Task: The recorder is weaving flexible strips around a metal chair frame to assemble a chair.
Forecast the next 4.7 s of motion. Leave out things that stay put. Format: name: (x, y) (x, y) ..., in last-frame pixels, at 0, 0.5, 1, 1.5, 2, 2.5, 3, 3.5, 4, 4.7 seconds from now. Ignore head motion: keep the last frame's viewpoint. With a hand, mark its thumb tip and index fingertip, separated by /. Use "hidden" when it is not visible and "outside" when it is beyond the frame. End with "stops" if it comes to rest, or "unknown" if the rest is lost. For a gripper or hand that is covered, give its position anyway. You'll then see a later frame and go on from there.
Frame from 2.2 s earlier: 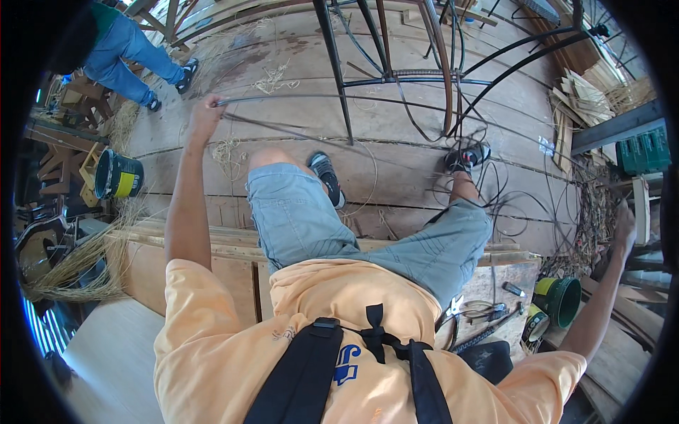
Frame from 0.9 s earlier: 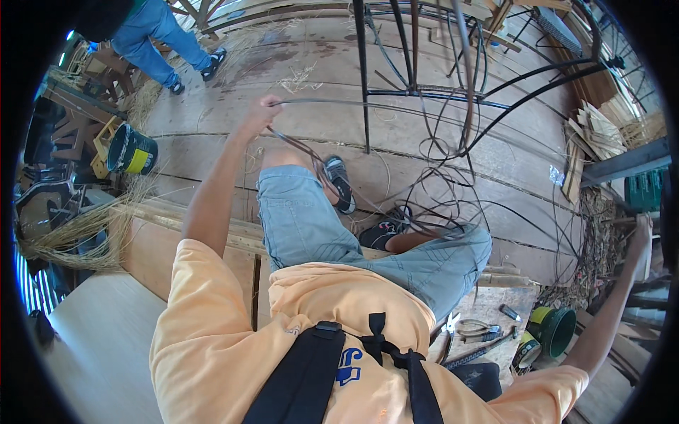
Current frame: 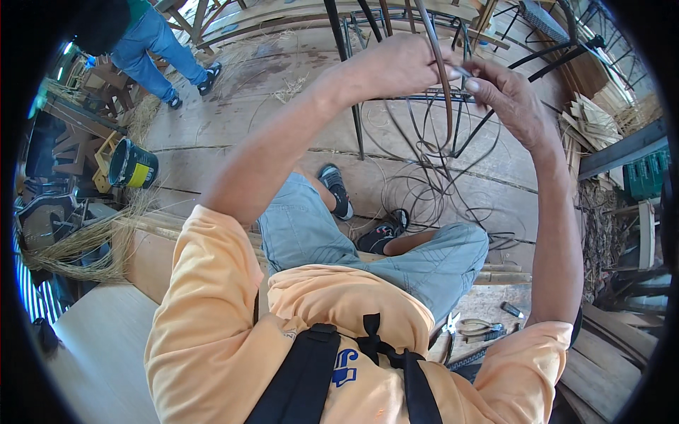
long brown weaving strip: (448, 101) (394, 107) (399, 117) (406, 128) (420, 142) (415, 143) (408, 143) (405, 141) (371, 147) (361, 152)
left hand: (446, 78)/(439, 71) (279, 101)/(276, 106) (289, 88)/(289, 95) (352, 128)/(359, 138) (396, 102)/(393, 95) (409, 97)/(410, 95) (315, 109)/(330, 103) (291, 148)/(302, 138) (261, 168)/(276, 162) (270, 134)/(288, 136)
right hand: (467, 87)/(463, 73) (625, 213)/(626, 208) (622, 293)/(622, 304) (604, 255)/(599, 262) (535, 192)/(533, 199) (483, 150)/(483, 144) (403, 203)/(401, 203) (367, 210)/(364, 209) (402, 180)/(402, 183) (362, 168)/(362, 172)

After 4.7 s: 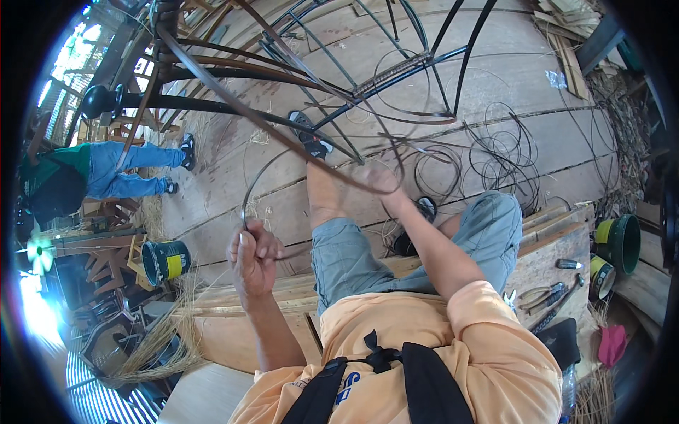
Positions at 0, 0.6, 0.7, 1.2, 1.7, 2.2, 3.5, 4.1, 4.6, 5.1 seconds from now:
long brown weaving strip: (350, 178) (392, 165) (393, 171) (430, 162) (428, 186) (421, 171) (298, 272) (283, 220) (324, 220) (325, 234)
left hand: (239, 237)/(257, 226) (283, 158)/(293, 138) (285, 146)/(297, 127) (238, 117)/(251, 107) (221, 162)/(234, 155) (240, 195)/(255, 177) (194, 251)/(202, 249) (256, 301)/(260, 304) (312, 245)/(318, 240) (258, 271)/(257, 269)
right hand: (366, 180)/(368, 183) (450, 252)/(447, 245) (496, 229)/(494, 226) unknown

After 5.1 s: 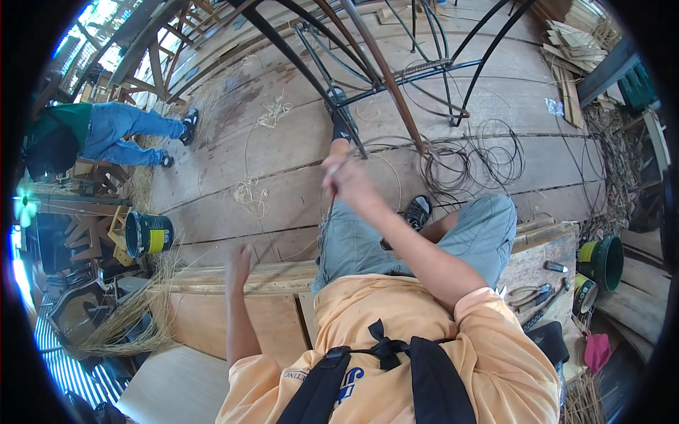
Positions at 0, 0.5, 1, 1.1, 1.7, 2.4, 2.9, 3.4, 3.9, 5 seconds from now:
long brown weaving strip: (327, 212) (308, 201) (315, 187) (296, 215) (308, 201) (312, 201) (298, 212) (312, 198) (342, 185) (376, 184)
left hand: (250, 247)/(248, 245) (257, 260)/(253, 262) (289, 199)/(301, 214) (281, 224)/(285, 239) (288, 202)/(300, 213) (287, 207)/(297, 221) (287, 217)/(296, 228) (266, 251)/(259, 259) (324, 189)/(329, 196) (341, 205)/(348, 205)
right hand: (330, 174)/(323, 175) (338, 154)/(331, 159) (322, 239)/(316, 232) (317, 197)/(312, 190) (309, 247)/(305, 243) (312, 250)/(311, 245) (309, 230)/(308, 231) (340, 158)/(335, 163) (342, 235)/(340, 224) (425, 188)/(429, 193)

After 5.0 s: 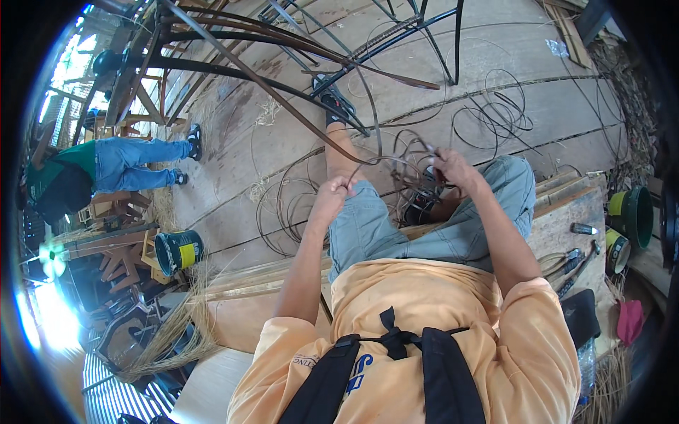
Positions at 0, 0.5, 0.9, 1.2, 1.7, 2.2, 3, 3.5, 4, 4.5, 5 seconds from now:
long brown weaving strip: (377, 164) (405, 129) (412, 51) (337, 83) (262, 163) (258, 213) (308, 249) (306, 258) (312, 222) (299, 225) (287, 226)
left hand: (345, 192)/(351, 191) (299, 174)/(298, 164) (300, 109)/(287, 85) (347, 90)/(339, 59) (210, 172)/(214, 152) (209, 293)/(219, 292) (191, 288)/(204, 291) (252, 275)/(248, 278) (313, 215)/(309, 219) (261, 249)/(252, 233) (267, 273)/(269, 277)
right hand: (430, 160)/(436, 163) (528, 102)/(529, 110) (575, 21)/(581, 27) (352, 69)/(354, 51) (429, 97)/(432, 87) (286, 195)/(291, 179) (389, 127)/(374, 144) (379, 146)/(349, 161) (342, 244)/(351, 243) (336, 181)/(332, 184) (309, 220)/(302, 215)

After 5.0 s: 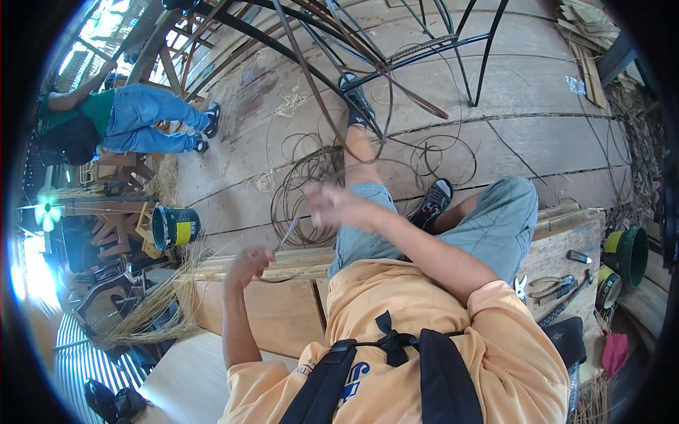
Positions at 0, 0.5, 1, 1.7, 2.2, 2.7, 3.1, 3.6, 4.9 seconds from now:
long brown weaving strip: (297, 212) (305, 208) (304, 219) (289, 208) (428, 132) (424, 110) (423, 109) (429, 116) (396, 85)
left hand: (268, 257)/(268, 262) (255, 200)/(278, 200) (187, 289)/(194, 292) (331, 169)/(330, 162) (384, 72)/(375, 62) (398, 71)/(395, 64) stops
right hand: (323, 208)/(316, 202) (332, 260)/(345, 265) (359, 242)/(367, 239) (424, 156)/(428, 136) (443, 133)/(434, 141) (440, 141)/(441, 140) (436, 140)/(437, 150) (435, 139)/(440, 149) outside

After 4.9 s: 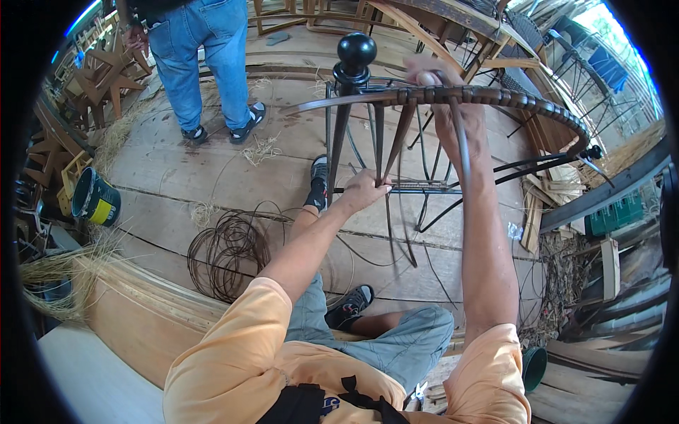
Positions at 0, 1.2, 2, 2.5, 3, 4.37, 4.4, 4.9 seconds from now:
long brown weaving strip: (390, 217) (402, 157) (396, 189) (385, 221) (388, 230) (422, 178) (417, 173) (400, 210)
left hand: (386, 188)/(385, 184) (378, 192)/(384, 183) (427, 109)/(396, 86) (427, 94)/(419, 90) (439, 103)/(398, 101) (452, 107)/(410, 92) (451, 108)/(412, 91) (455, 100)/(411, 91)
right hand: (420, 86)/(417, 76) (421, 84)/(410, 96) (437, 92)/(416, 109) (422, 114)/(416, 120) (426, 224)/(435, 220) (419, 203)/(412, 204) (406, 207)/(400, 209) (380, 227)/(373, 231)

